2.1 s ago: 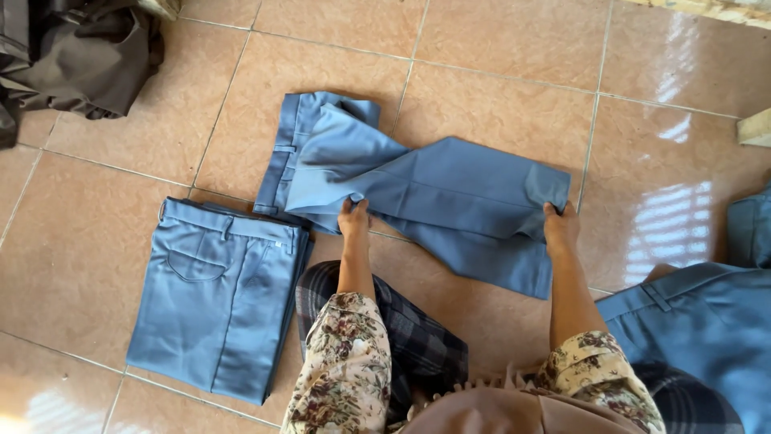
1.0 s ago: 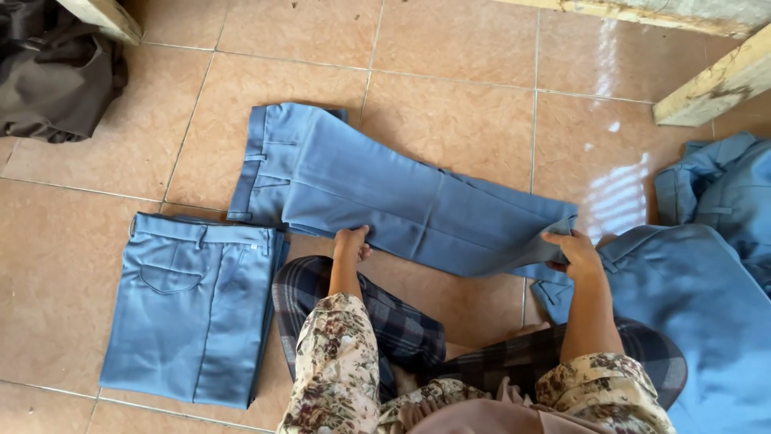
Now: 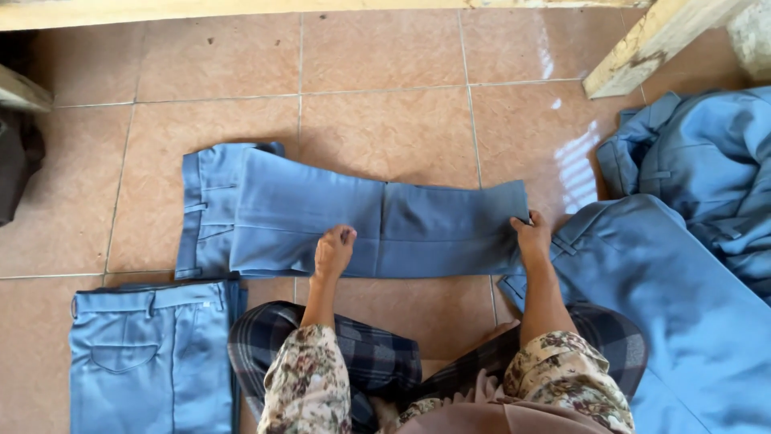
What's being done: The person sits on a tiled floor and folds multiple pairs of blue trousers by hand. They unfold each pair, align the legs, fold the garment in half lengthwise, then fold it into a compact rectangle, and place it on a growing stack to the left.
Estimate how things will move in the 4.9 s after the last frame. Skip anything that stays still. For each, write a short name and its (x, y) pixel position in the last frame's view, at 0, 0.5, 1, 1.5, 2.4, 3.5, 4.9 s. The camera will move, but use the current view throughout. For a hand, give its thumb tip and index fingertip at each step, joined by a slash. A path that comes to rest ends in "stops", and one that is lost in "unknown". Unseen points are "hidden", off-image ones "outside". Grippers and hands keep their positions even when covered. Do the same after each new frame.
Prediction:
blue trousers: (355, 219) (356, 220) (354, 217) (354, 217) (414, 224) (363, 223) (367, 224)
left hand: (354, 236)/(347, 234) (348, 230)/(327, 213) (402, 225)/(395, 202) (413, 240)/(404, 217) (458, 251)/(448, 236) (377, 238)/(364, 231) (380, 243)/(371, 221)
right hand: (512, 217)/(526, 213) (517, 225)/(534, 223) (486, 221)/(497, 201) (488, 222)/(498, 203) (591, 203)/(640, 152) (492, 215)/(494, 195) (493, 232)/(507, 213)

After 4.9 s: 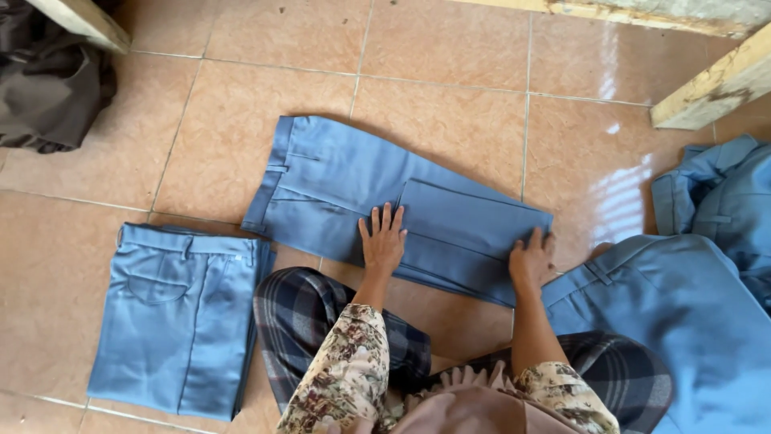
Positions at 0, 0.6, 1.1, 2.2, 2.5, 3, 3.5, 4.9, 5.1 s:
blue trousers: (395, 211) (397, 210) (453, 234) (445, 231) (443, 222) (443, 222) (443, 222) (447, 230) (451, 232)
left hand: (405, 232)/(401, 208) (416, 255)/(410, 234) (479, 253)/(483, 246) (377, 266)/(370, 246) (412, 247)/(404, 226) (407, 245)/(400, 224) (407, 246)/(400, 224) (400, 251)/(371, 240) (403, 251)/(382, 248)
right hand: (519, 243)/(537, 226) (534, 263)/(564, 238) (508, 223)/(533, 196) (503, 256)/(516, 228) (446, 241)/(453, 222) (467, 227)/(480, 209) (493, 196)/(512, 181) (489, 258)/(509, 237) (480, 295)/(488, 254)

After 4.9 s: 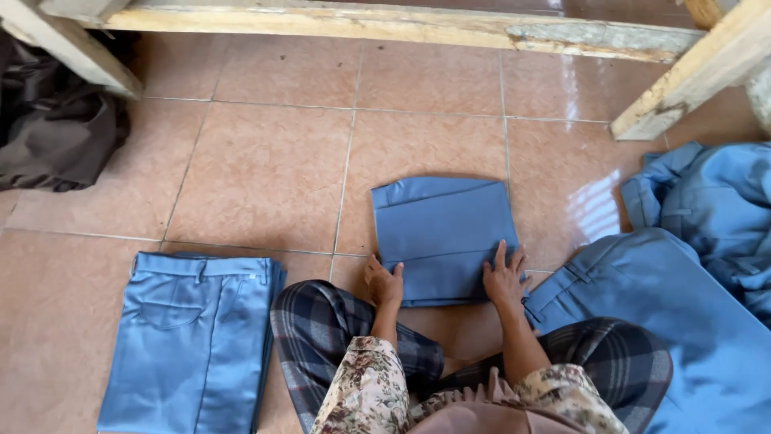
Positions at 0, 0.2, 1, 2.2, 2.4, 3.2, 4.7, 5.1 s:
blue trousers: (443, 239) (447, 241) (397, 226) (431, 239) (431, 239) (434, 243) (193, 349) (185, 346)
left hand: (400, 263)/(373, 255) (403, 265)/(382, 264) (426, 203)/(387, 184) (399, 246)/(384, 230) (392, 244)/(371, 228) (437, 286)/(436, 300) (190, 416)/(173, 426) (197, 417)/(166, 433)
right hand: (484, 263)/(500, 242) (479, 299)/(482, 260) (440, 276)/(443, 263) (464, 256)/(478, 239) (463, 255)/(477, 238) (470, 261)/(499, 253) (270, 293)/(261, 279) (262, 283)/(254, 270)

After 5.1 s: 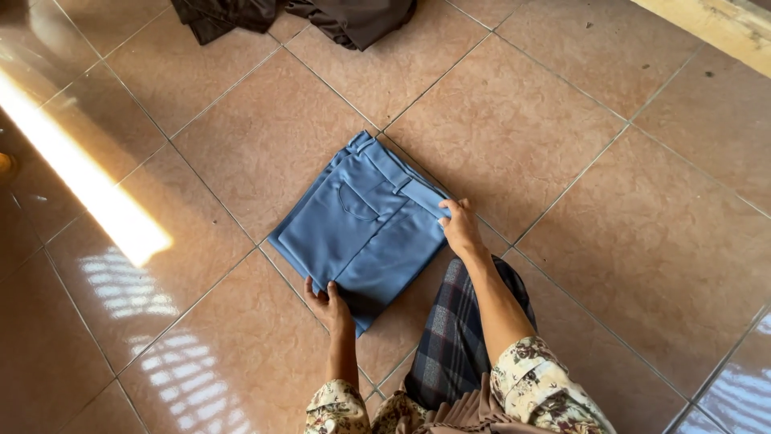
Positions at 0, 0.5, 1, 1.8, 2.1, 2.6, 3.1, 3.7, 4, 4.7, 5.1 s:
blue trousers: (361, 229) (501, 238) stops
blue trousers: outside outside outside outside outside outside outside outside outside outside (696, 395)
left hand: (329, 284)/(305, 277) (350, 262)/(330, 242) (468, 219)/(449, 199) outside outside/(701, 417) outside outside outside (768, 362)/(752, 350) (660, 285)/(639, 280) (542, 223)/(533, 223)
right hand: (440, 223)/(441, 207) (431, 231)/(434, 212) (507, 229)/(523, 207) outside outside outside outside outside outside (614, 370)/(651, 358) (583, 361)/(595, 317)

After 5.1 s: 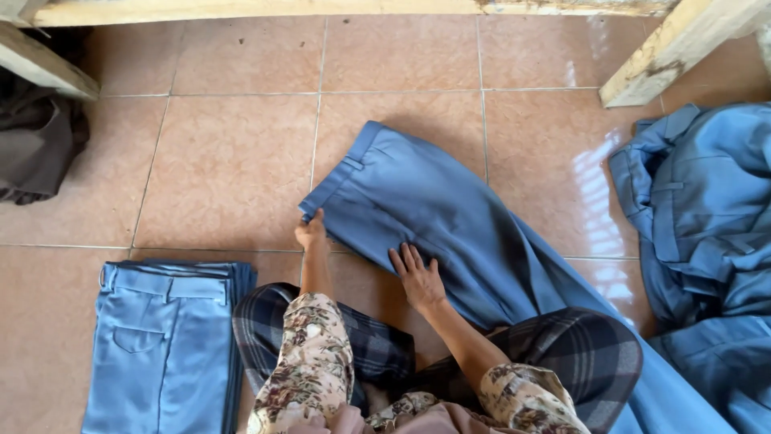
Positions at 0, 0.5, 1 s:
blue trousers: (482, 247) (465, 245) (440, 239)
left hand: (320, 208)/(317, 212) (338, 219)/(339, 247) (342, 223)/(346, 240)
right hand: (415, 285)/(394, 250) (406, 268)/(403, 252) (419, 285)/(407, 252)

